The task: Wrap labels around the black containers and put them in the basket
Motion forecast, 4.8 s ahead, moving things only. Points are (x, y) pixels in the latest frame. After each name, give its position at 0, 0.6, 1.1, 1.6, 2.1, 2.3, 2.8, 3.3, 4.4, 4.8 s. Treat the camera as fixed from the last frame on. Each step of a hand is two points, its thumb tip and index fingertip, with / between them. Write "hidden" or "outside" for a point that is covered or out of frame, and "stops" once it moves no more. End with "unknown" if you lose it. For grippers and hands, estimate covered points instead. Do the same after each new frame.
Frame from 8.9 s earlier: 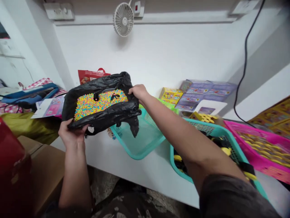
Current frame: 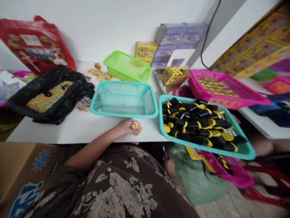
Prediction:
black container with yellow lid: hidden hidden hidden hidden hidden hidden hidden (147, 139) (139, 139) (139, 136)
left hand: (137, 133)/(136, 126) (124, 126)/(124, 127) (91, 111)/(89, 109) (88, 116)/(88, 113) (110, 124)/(106, 129) (133, 131)/(128, 130) (131, 127)/(130, 129) (131, 126)/(131, 129) (135, 132)/(130, 134) (135, 133)/(130, 138)

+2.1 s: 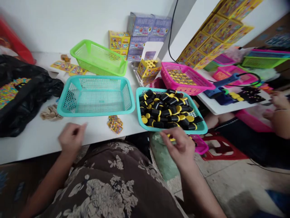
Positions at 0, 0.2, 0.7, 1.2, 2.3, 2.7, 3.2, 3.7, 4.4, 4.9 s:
black container with yellow lid: hidden hidden hidden (124, 133) (118, 134) (117, 131) (116, 127) (115, 127) (115, 129) (115, 132)
yellow printed label: hidden hidden hidden hidden (114, 128) (114, 127) (112, 131) (112, 132) (114, 137) (114, 139)
left hand: (85, 124)/(81, 130) (114, 127)/(108, 127) (111, 123)/(110, 125) (110, 122)/(110, 125) (113, 128)/(109, 130) (113, 129)/(109, 134) (117, 133)/(110, 138) (116, 135)/(114, 135) (116, 137)/(116, 134) (114, 137)/(116, 135)
right hand: (162, 134)/(161, 135) (152, 122)/(158, 123) (156, 114)/(153, 109) (125, 127)/(126, 127) (116, 132)/(114, 127) (116, 131)/(116, 131) (118, 123)/(119, 121) (116, 124)/(119, 122) (116, 127)/(119, 128) (116, 131)/(119, 130)

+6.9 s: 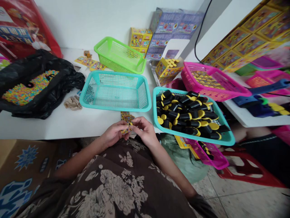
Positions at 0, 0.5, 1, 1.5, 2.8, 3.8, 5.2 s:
black container with yellow lid: (128, 128) (129, 126) (129, 126) (128, 124) (126, 126) (128, 127) (99, 95)
yellow printed label: (126, 131) (125, 128) (126, 125) (128, 123) (126, 124) (128, 125) (99, 96)
left hand: (128, 126)/(129, 127) (127, 123)/(129, 125) (127, 121)/(130, 120) (126, 117)/(129, 118) (128, 119)/(131, 123) (130, 122)/(130, 126) (102, 97)/(99, 95)
right hand: (130, 127)/(133, 125) (128, 129)/(127, 122) (129, 130)/(129, 120) (129, 130)/(128, 120) (131, 129)/(127, 124) (132, 129)/(129, 127) (166, 118)/(162, 119)

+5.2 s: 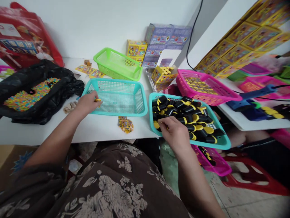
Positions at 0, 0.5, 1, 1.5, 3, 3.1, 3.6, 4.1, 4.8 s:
black container with yellow lid: (97, 101) (103, 108) stops
yellow printed label: (97, 102) (103, 108) stops
black container with yellow lid: hidden (160, 125) (170, 119) (128, 132) (130, 130) (130, 130) (132, 132) (128, 132) (128, 131)
yellow printed label: hidden hidden (121, 122) (121, 124) (122, 133) (122, 133) (124, 135) (125, 134) (124, 137)
left hand: (100, 103)/(97, 101) (122, 124)/(117, 127) (123, 125)/(117, 127) (125, 126)/(120, 128) (124, 130)/(122, 134) (124, 129)/(122, 134) (125, 138)/(121, 137) (126, 138)/(124, 136) (126, 132)/(126, 132)
right hand: (161, 123)/(157, 123) (161, 127)/(153, 125) (160, 121)/(166, 118) (126, 134)/(131, 130) (130, 133)/(135, 128) (131, 132)/(135, 128) (133, 134)/(134, 129) (128, 134)/(132, 130) (125, 134)/(128, 129)

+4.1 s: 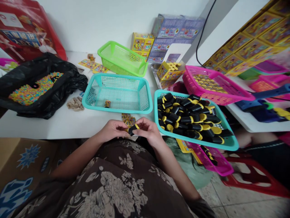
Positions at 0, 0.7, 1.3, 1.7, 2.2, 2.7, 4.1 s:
black container with yellow lid: (133, 130) (132, 128) (128, 131) (129, 130) (130, 127) (130, 124) (132, 123)
yellow printed label: (129, 131) (129, 134) (127, 134) (126, 133) (128, 127) (130, 122) (132, 121)
left hand: (131, 136)/(128, 133) (131, 129)/(131, 129) (130, 127)/(131, 130) (129, 124)/(132, 128) (129, 119)/(132, 124) (128, 117)/(131, 119) (129, 117)/(133, 120)
right hand: (133, 132)/(137, 127) (130, 131)/(132, 126) (131, 130)/(129, 127) (132, 131)/(128, 126) (131, 130)/(130, 122) (132, 129)/(131, 119) (135, 127)/(134, 120)

